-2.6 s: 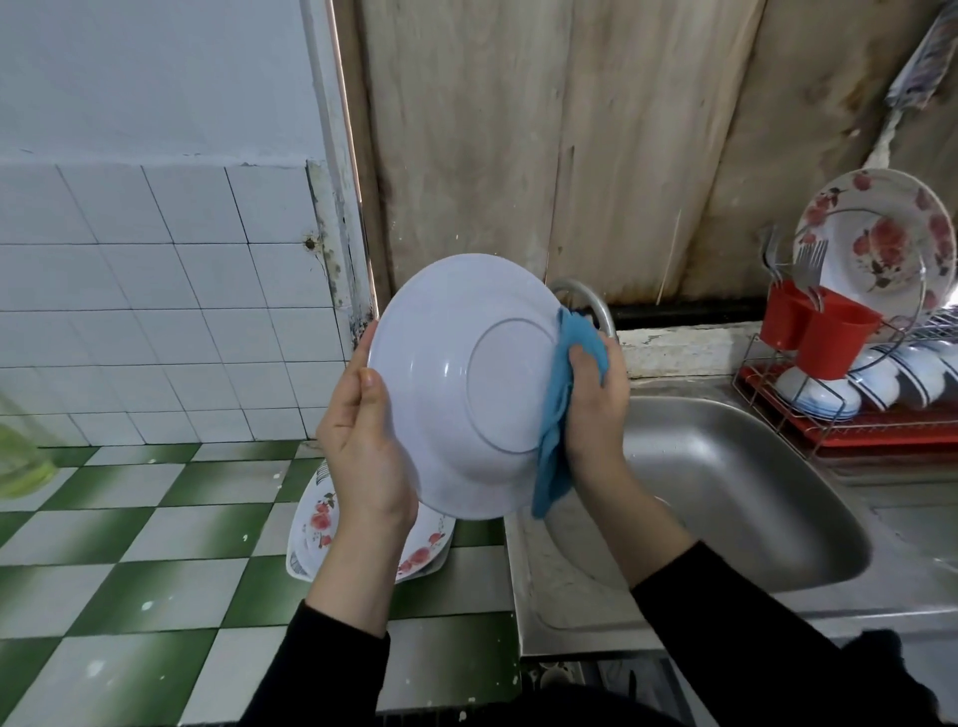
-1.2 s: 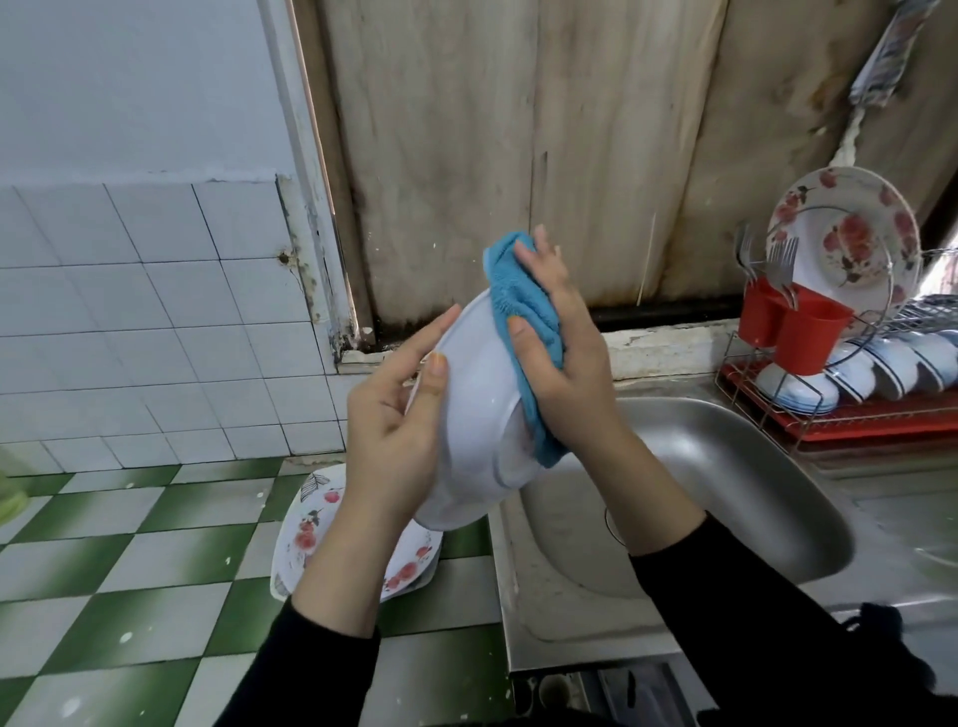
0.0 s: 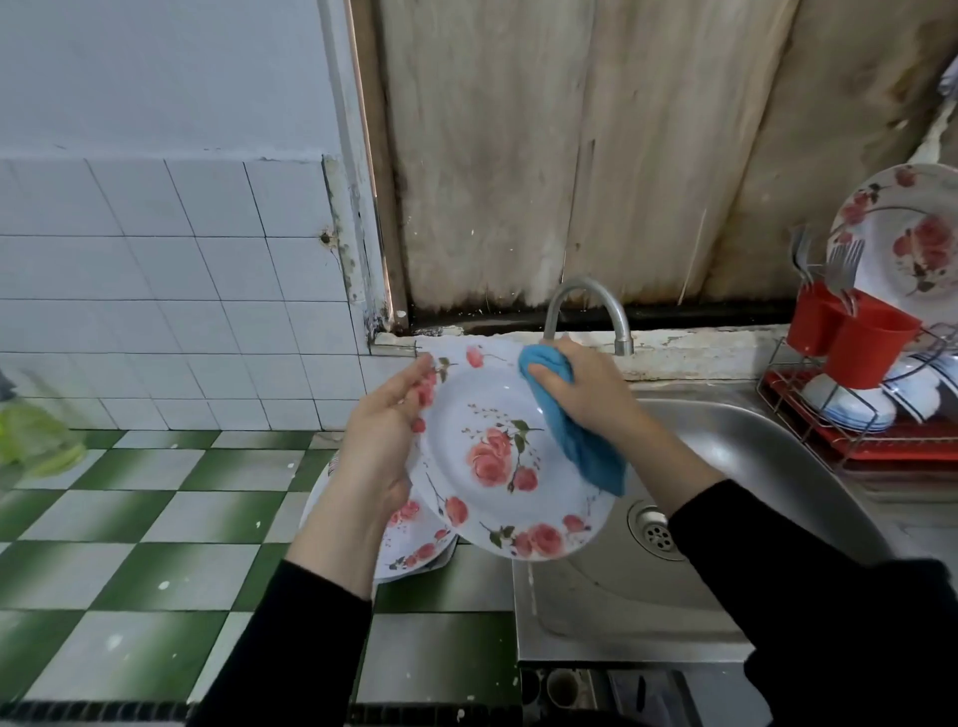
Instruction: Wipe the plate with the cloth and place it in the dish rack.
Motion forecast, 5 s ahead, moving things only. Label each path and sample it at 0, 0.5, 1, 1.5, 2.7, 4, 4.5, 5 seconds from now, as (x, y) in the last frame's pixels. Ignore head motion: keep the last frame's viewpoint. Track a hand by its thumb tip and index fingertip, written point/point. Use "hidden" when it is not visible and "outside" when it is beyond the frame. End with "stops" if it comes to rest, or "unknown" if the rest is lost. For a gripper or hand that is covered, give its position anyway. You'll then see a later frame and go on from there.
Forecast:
white plate with red roses: (512, 447) (489, 456) (478, 464) (480, 447) (468, 460) (441, 455) (442, 477) (432, 460)
blue cloth: (573, 420) (508, 412) (524, 396) (525, 370) (449, 384) (440, 371) (456, 381) (476, 397)
left hand: (416, 396)/(429, 358) (420, 392)/(428, 359) (422, 401)/(430, 366) (413, 401)/(418, 362) (382, 400)/(383, 364) (362, 394)/(360, 361) (372, 409)/(370, 377) (365, 403)/(356, 369)
right hand: (528, 364)/(535, 350) (510, 393)/(525, 343) (507, 381)/(555, 339) (511, 359)/(565, 317) (432, 361)/(467, 305) (421, 400)/(449, 329) (444, 397)/(475, 327) (460, 396)/(485, 338)

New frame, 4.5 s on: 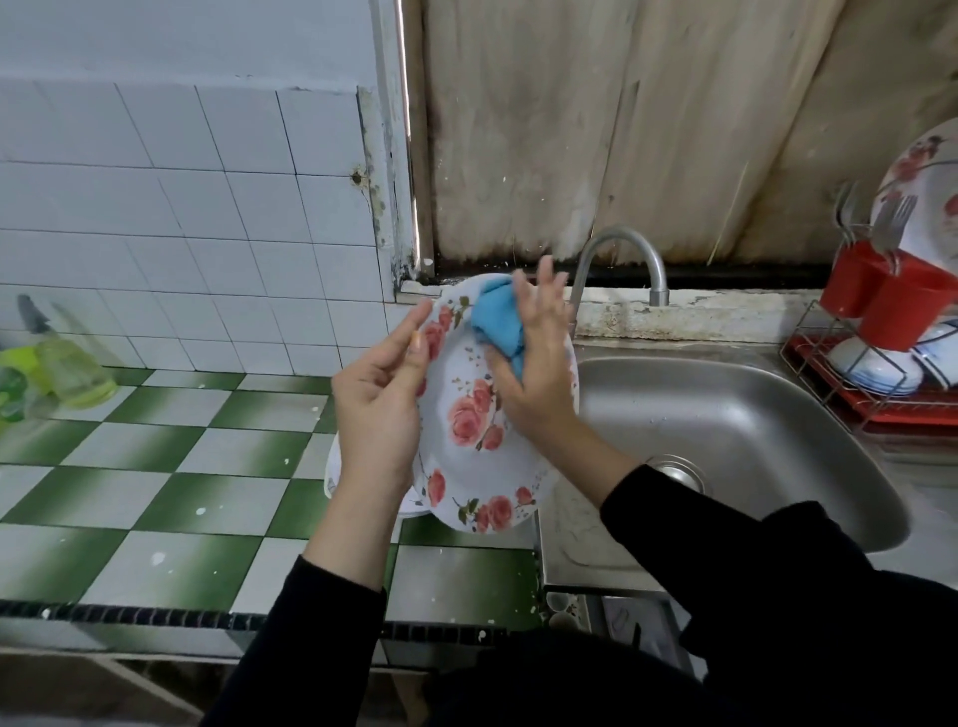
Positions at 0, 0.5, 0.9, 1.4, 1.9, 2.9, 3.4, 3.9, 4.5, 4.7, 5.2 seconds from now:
white plate with red roses: (491, 403) (482, 387) (484, 388) (494, 372) (523, 386) (614, 344) (809, 363) outside outside outside outside
blue cloth: (498, 318) (518, 335) (500, 389) (442, 396) (547, 284) (730, 418) (934, 450) outside outside outside outside
left hand: (425, 335)/(425, 302) (418, 328)/(411, 294) (418, 323)/(413, 290) (410, 313)/(410, 286) (463, 323)/(466, 293) (533, 302)/(527, 280) (691, 331)/(691, 312) (930, 297)/(917, 274) outside outside outside
right hand: (485, 334)/(522, 264) (503, 332)/(529, 277) (510, 390)/(505, 334) (435, 414)/(433, 350) (525, 283)/(571, 224) (740, 359)/(753, 328) (879, 393)/(926, 330) outside outside outside outside

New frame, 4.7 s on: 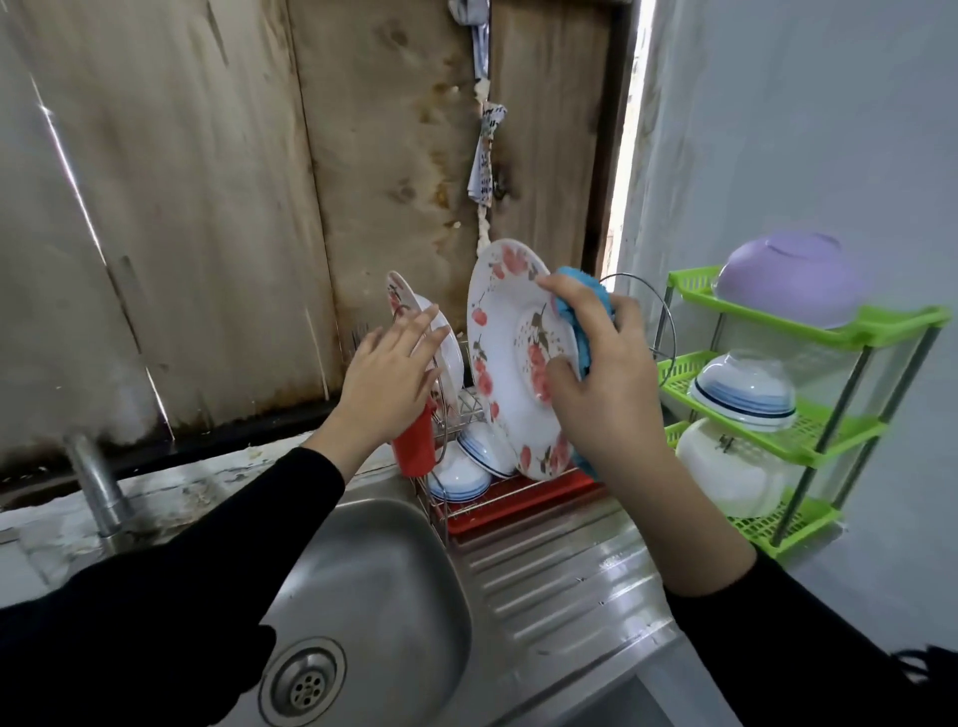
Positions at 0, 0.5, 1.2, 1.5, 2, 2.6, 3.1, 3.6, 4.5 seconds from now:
white plate with red roses: (519, 360) (482, 308) (459, 323) (448, 327) (451, 328) (436, 338) hidden hidden hidden
blue cloth: (581, 318) (528, 289) (495, 332) (482, 337) (490, 351) (332, 529) (50, 651) outside outside
left hand: (429, 372)/(436, 331) (410, 382)/(437, 323) (399, 381)/(439, 321) (403, 383)/(436, 317) (393, 407)/(410, 344) (223, 585)/(221, 515) outside outside outside
right hand: (562, 351)/(541, 273) (513, 323)/(500, 267) (476, 349)/(470, 315) (462, 359)/(454, 323) (471, 378)/(459, 337) (305, 551)/(286, 503) (30, 668)/(5, 624) outside outside

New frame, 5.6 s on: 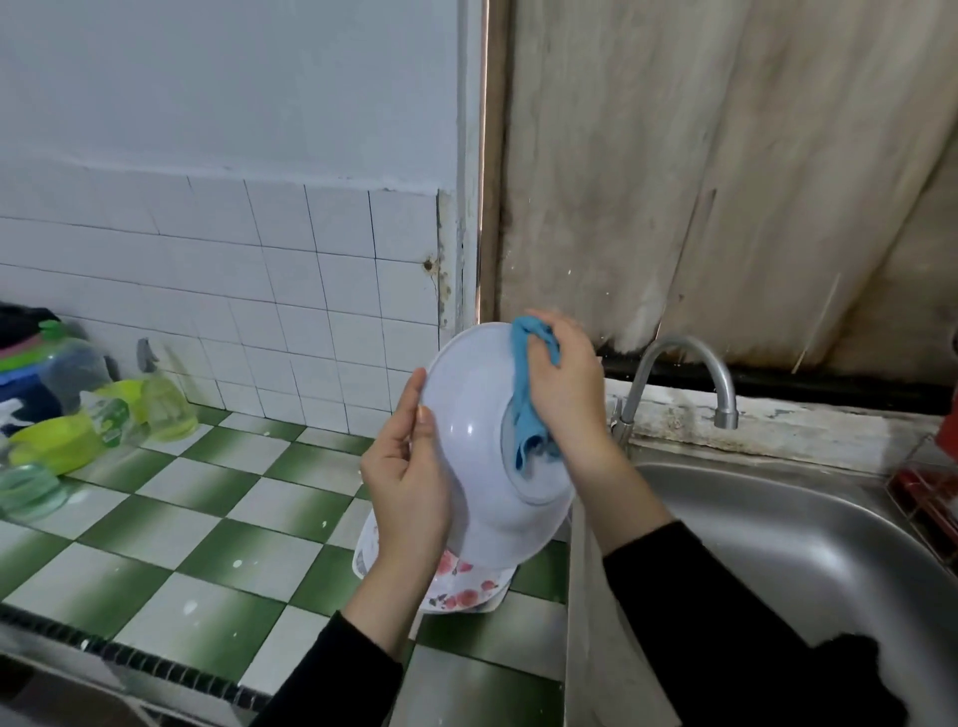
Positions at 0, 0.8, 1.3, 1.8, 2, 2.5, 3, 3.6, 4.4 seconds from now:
blue cloth: (530, 390) (501, 381) (606, 388) (606, 395) (594, 388) (623, 439) (662, 400) (645, 409) (515, 408)
white plate with red roses: (494, 445) (494, 384) (533, 390) (543, 411) (571, 449) (516, 398) (561, 433) (550, 438) (535, 440)
left hand: (422, 406)/(419, 368) (404, 352)/(389, 318) (451, 350)/(439, 317) (472, 367)/(465, 335) (503, 387)/(502, 352) (417, 374)/(410, 343) (465, 381)/(462, 349) (471, 387)/(474, 356) (457, 387)/(454, 341)
right hand: (532, 338)/(521, 315) (519, 387)/(491, 342) (596, 374)/(578, 326) (618, 353)/(610, 318) (584, 346)/(572, 322) (630, 408)/(637, 371) (656, 363)/(647, 338) (633, 375)/(626, 345) (510, 408)/(486, 361)

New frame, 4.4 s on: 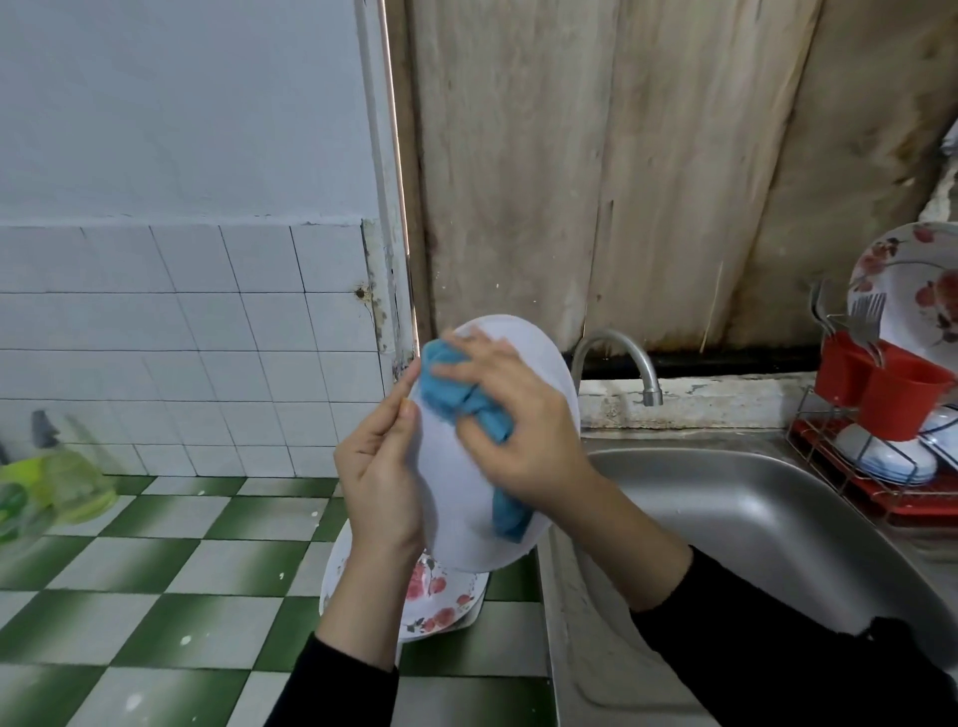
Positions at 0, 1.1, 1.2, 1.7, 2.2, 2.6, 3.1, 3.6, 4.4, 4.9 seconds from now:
blue cloth: (470, 412) (518, 421) (519, 440) (571, 446) (542, 422) (488, 435) (542, 420) (568, 446) (608, 434) (500, 459)
white plate with red roses: (491, 442) (495, 439) (487, 444) (490, 437) (500, 454) (506, 461) (471, 420) (471, 398) (481, 469) (509, 515)
left hand: (412, 402)/(404, 358) (423, 395)/(414, 364) (415, 402)/(407, 372) (406, 404)/(399, 373) (439, 398)/(439, 359) (435, 403)/(435, 371) (383, 398)/(372, 368) (355, 411)/(358, 375) (387, 478)/(395, 449) (404, 443)/(420, 408)
right hand: (465, 413)/(437, 373) (507, 442)/(505, 389) (520, 443)/(516, 398) (562, 436)/(561, 400) (539, 404)/(538, 363) (493, 456)/(471, 414) (535, 384)/(533, 347) (570, 423)/(586, 377) (594, 369)/(578, 392) (477, 409)/(478, 362)

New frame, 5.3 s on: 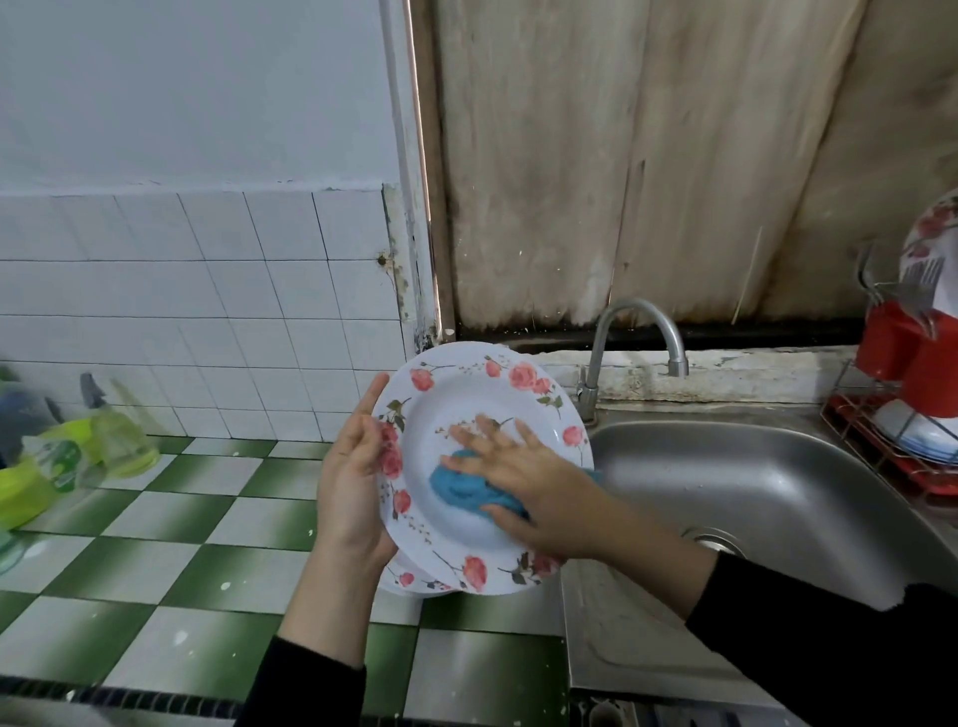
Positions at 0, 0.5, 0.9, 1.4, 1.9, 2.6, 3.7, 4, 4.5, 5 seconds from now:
blue cloth: (473, 486) (442, 497) (438, 435) (478, 409) (516, 413) (438, 514) (483, 550) (456, 524) (502, 425) (453, 439)
white plate with red roses: (482, 466) (464, 466) (466, 450) (479, 448) (477, 458) (478, 491) (440, 511) (460, 486) (448, 455) (423, 453)
left hand: (376, 410)/(391, 372) (375, 416)/(383, 375) (388, 402)/(393, 358) (403, 400)/(402, 359) (413, 413)/(414, 372) (413, 485)/(439, 479) (405, 523)/(404, 513) (392, 476)/(392, 456) (371, 423)/(369, 392) (325, 414)/(329, 376)
right hand: (484, 492)/(451, 442) (463, 501)/(430, 448) (440, 455)/(428, 392) (477, 412)/(463, 350) (516, 417)/(510, 360) (442, 473)/(408, 417) (490, 511)/(478, 472) (462, 488)/(448, 454) (504, 418)/(496, 375) (462, 444)/(447, 393)

